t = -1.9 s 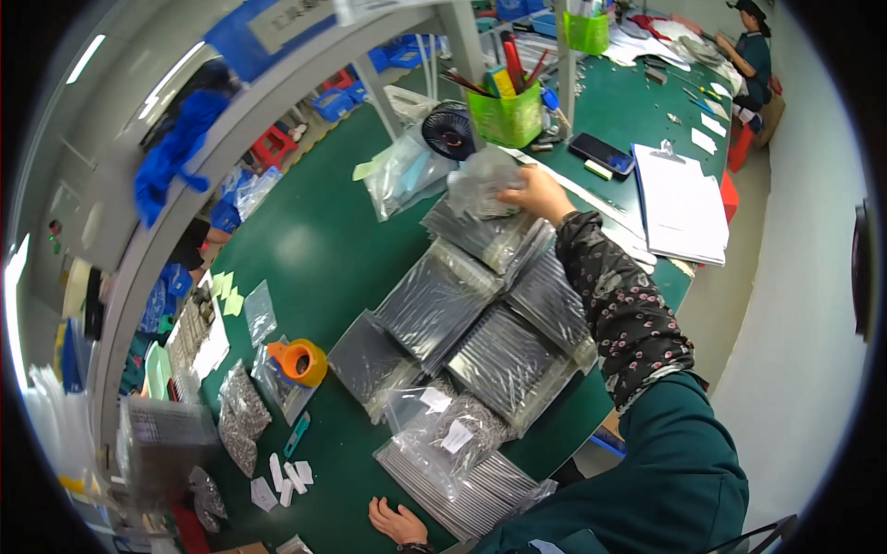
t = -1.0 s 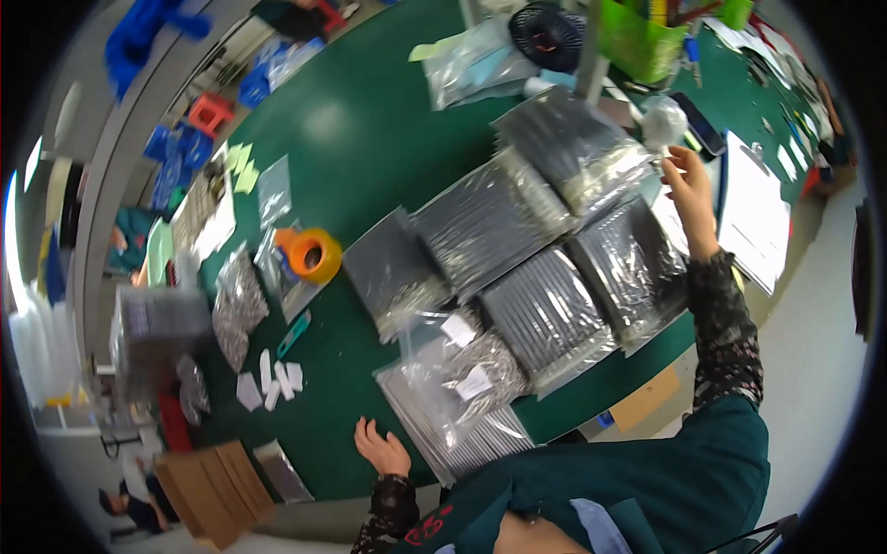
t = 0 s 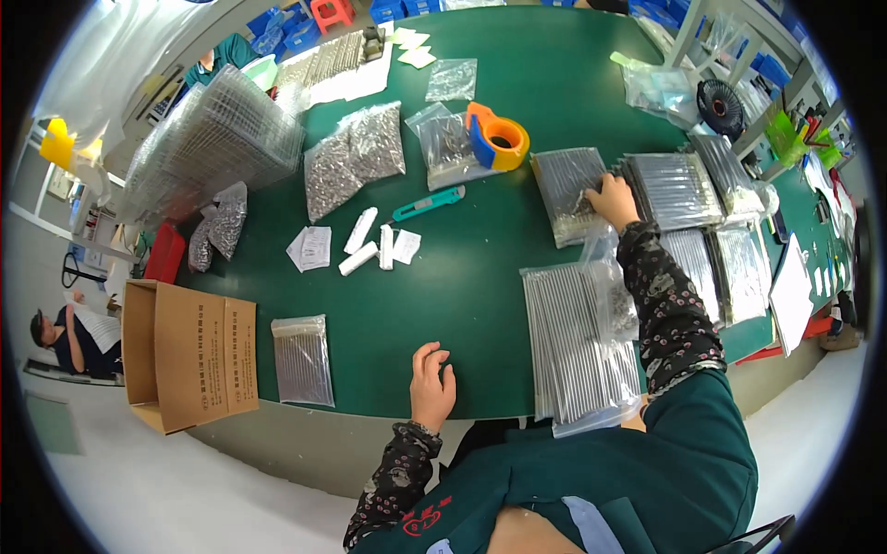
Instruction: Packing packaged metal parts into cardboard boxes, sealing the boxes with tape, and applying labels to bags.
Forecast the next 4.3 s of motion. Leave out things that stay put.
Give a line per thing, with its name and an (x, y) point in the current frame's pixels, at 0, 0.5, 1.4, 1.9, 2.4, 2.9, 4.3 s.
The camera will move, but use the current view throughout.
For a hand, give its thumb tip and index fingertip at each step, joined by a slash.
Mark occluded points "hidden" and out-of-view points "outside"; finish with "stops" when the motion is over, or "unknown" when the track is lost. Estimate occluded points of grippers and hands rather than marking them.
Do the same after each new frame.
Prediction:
flat bag of metal rods: (571, 194) (564, 206) (523, 235) (488, 318) (366, 369) (367, 363) (323, 364)
flat bag of metal rods: hidden hidden (573, 191) (573, 191) (573, 191) (573, 191) (539, 213)
left hand: (447, 366)/(444, 355) (492, 279)/(491, 264) (489, 248)/(488, 260) (489, 353)/(500, 354) (401, 408)/(417, 410) (356, 391)/(341, 366) (389, 386)/(379, 362)
right hand: (583, 194)/(596, 179) (555, 174)/(582, 152) (574, 240)/(589, 239) (501, 286)/(525, 268) (371, 337)/(365, 316) (400, 368)/(422, 373) (537, 188)/(558, 173)

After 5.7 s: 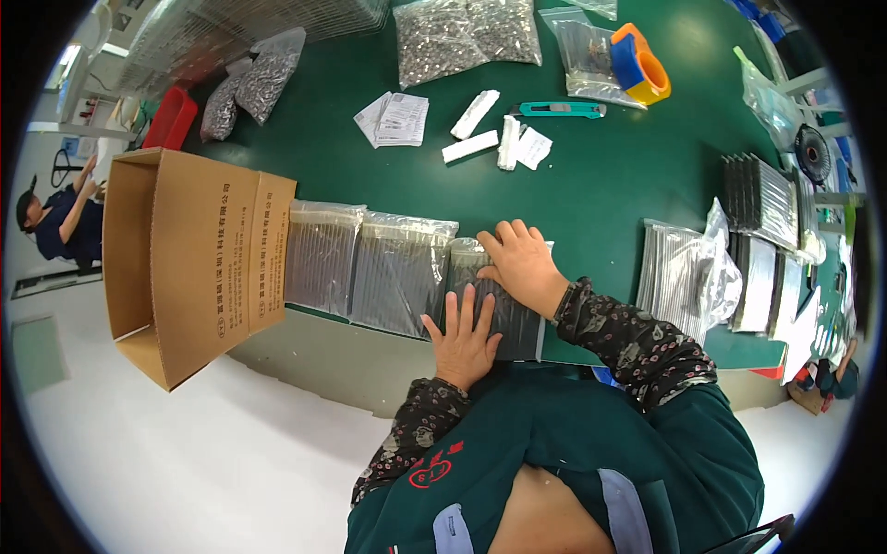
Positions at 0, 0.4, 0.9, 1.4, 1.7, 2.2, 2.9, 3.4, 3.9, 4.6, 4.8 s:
flat bag of metal rods: (496, 301) (504, 288) (501, 279) stops
flat bag of metal rods: (754, 284) (754, 284) (754, 284) (754, 290) (753, 294) (737, 313) (629, 326) (593, 302) (577, 303) stops
left hand: (498, 333)/(487, 296) (520, 342)/(532, 305) (516, 285)/(525, 257) (741, 262)/(752, 237) (742, 265)/(748, 229) (740, 288)/(728, 259) (601, 360)/(589, 357) (553, 364)/(563, 355) (456, 326)/(465, 315) (442, 355)/(448, 346) (435, 339)/(440, 329)
right hand: (486, 272)/(485, 236) (550, 282)/(564, 248) (738, 332)/(737, 329) (738, 321)/(725, 324) (738, 327)/(724, 328) (741, 333)/(732, 322) (653, 296)/(651, 274) (582, 262)/(606, 244) (496, 176)/(500, 156) (422, 126)/(429, 95) (425, 114)/(432, 101)

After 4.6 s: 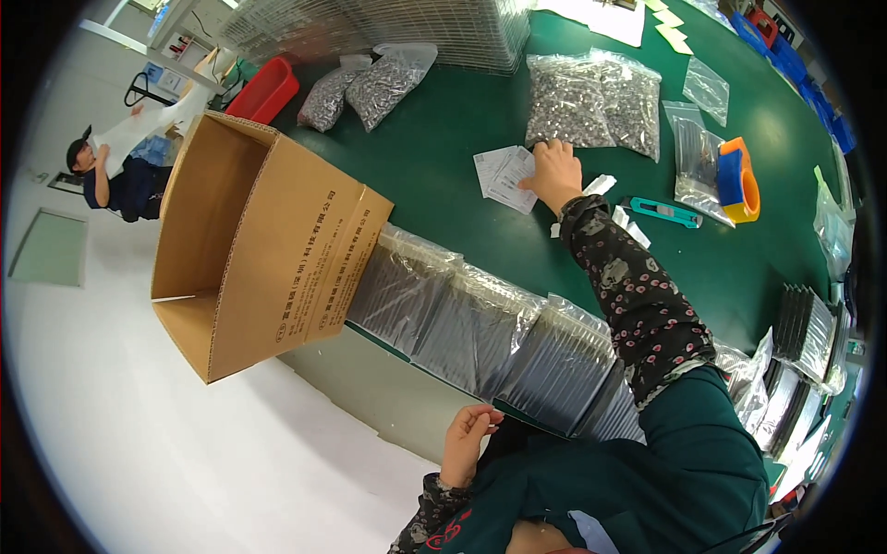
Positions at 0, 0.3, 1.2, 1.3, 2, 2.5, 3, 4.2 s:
white printed label: hidden (521, 181) (456, 313) (455, 321) (490, 337) (490, 334) (483, 329) (485, 337)
white printed label: (514, 177) (527, 175) (491, 336) (504, 347) (567, 363) (569, 366) (567, 367) (573, 373)
left hand: (484, 416)/(491, 409) (484, 401)/(491, 392) (446, 316)/(448, 325) (443, 310)/(448, 320) (480, 320)/(469, 315) (474, 372)/(488, 331) (467, 375)/(483, 331) (524, 197)/(498, 175)
right hand: (525, 188)/(539, 159) (534, 179)/(542, 167) (506, 331)/(509, 329) (521, 340)/(521, 343) (577, 367)/(584, 385) (550, 399)/(574, 374) (544, 405)/(565, 374) (566, 413)/(583, 391)

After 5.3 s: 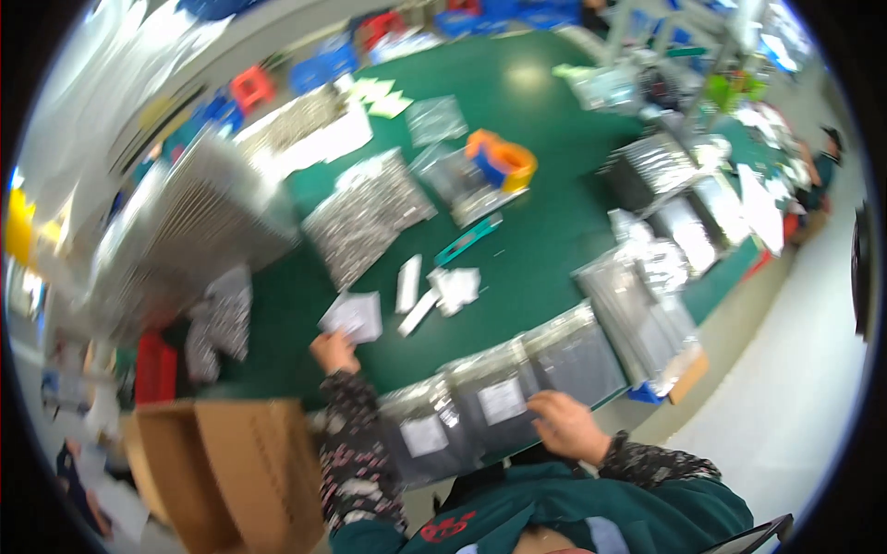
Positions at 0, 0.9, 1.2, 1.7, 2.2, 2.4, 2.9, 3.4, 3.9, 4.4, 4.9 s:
white printed label: (355, 317) (547, 424) (578, 373) (545, 396) (576, 363) (569, 366) (571, 363) (579, 364) stops
white printed label: hidden (565, 420) (593, 370) (558, 395) (520, 388) (506, 396) (499, 403) (506, 425) (366, 452) (346, 464) (345, 460)
left hand: (339, 333)/(336, 329) (514, 436)/(524, 420) (505, 446)/(510, 430) (518, 405)/(507, 414) (484, 402)/(481, 413) (472, 410)/(471, 420) (467, 417)/(465, 427) (481, 437)/(478, 441) (367, 451)/(361, 451) (400, 459)/(358, 445) (400, 451)/(349, 443)
right hand: (538, 424)/(533, 407) (555, 409)/(559, 405) (587, 365)/(592, 368) (556, 387)/(559, 393) (584, 353)/(591, 358) (582, 360)/(592, 352) (565, 406)/(558, 371) (509, 424)/(512, 423) (492, 444)/(487, 439) (491, 457)/(486, 455) (485, 471)/(480, 468)

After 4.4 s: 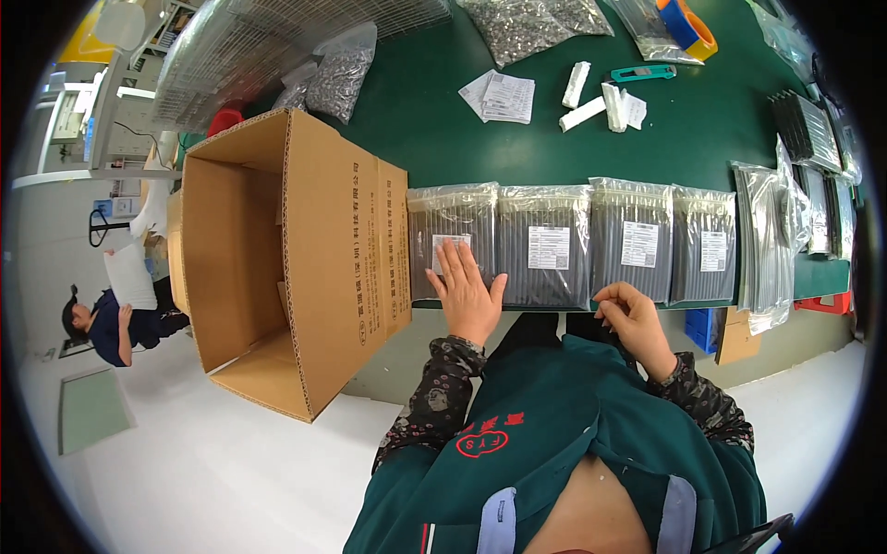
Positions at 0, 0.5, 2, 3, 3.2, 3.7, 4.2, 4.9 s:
white printed label: (452, 253) (450, 247) (472, 256) stops
left hand: (500, 273)/(459, 242) (500, 265)/(448, 237) (672, 291)/(675, 274) (680, 312)/(682, 293) (681, 313)/(684, 296) (685, 316)/(687, 302) (684, 317)/(684, 304) (691, 320)/(692, 305)
right hand: (604, 305)/(598, 301) (591, 319)/(585, 314) (692, 305)/(694, 281) (703, 306)/(707, 298) (703, 305)/(707, 297) (703, 307)/(705, 296) (697, 310)/(700, 299) (700, 315)/(701, 301)

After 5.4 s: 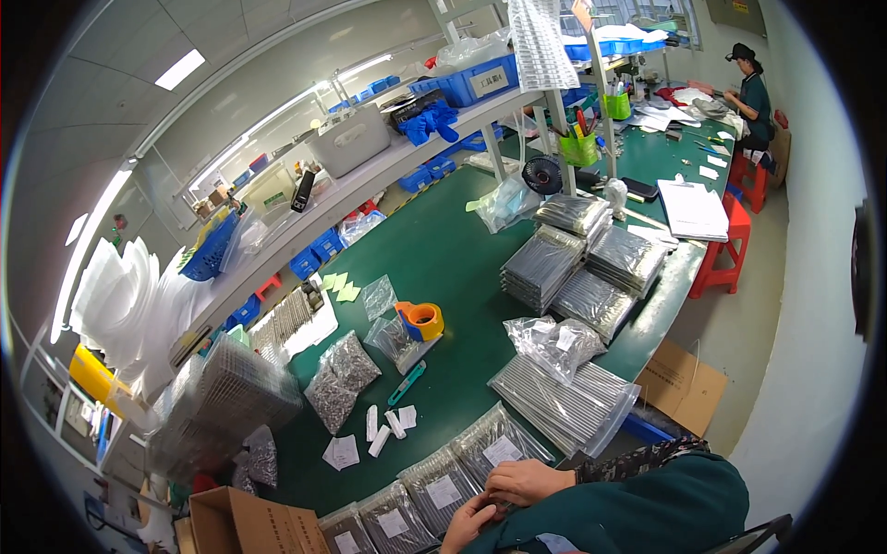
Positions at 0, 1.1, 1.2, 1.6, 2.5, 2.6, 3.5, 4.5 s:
left hand: (494, 509)/(502, 498) (458, 503)/(484, 457) (459, 500)/(484, 457) (459, 492)/(487, 458) (495, 490)/(495, 459) (499, 491)/(498, 460) (486, 487)/(485, 458) (502, 506)/(491, 463)
right hand: (497, 500)/(489, 493) (498, 468)/(486, 455) (500, 468)/(488, 457) (500, 471)/(494, 462) (509, 466)/(502, 459) (501, 462)/(498, 453) (621, 461)/(616, 462) (505, 474)/(489, 461)

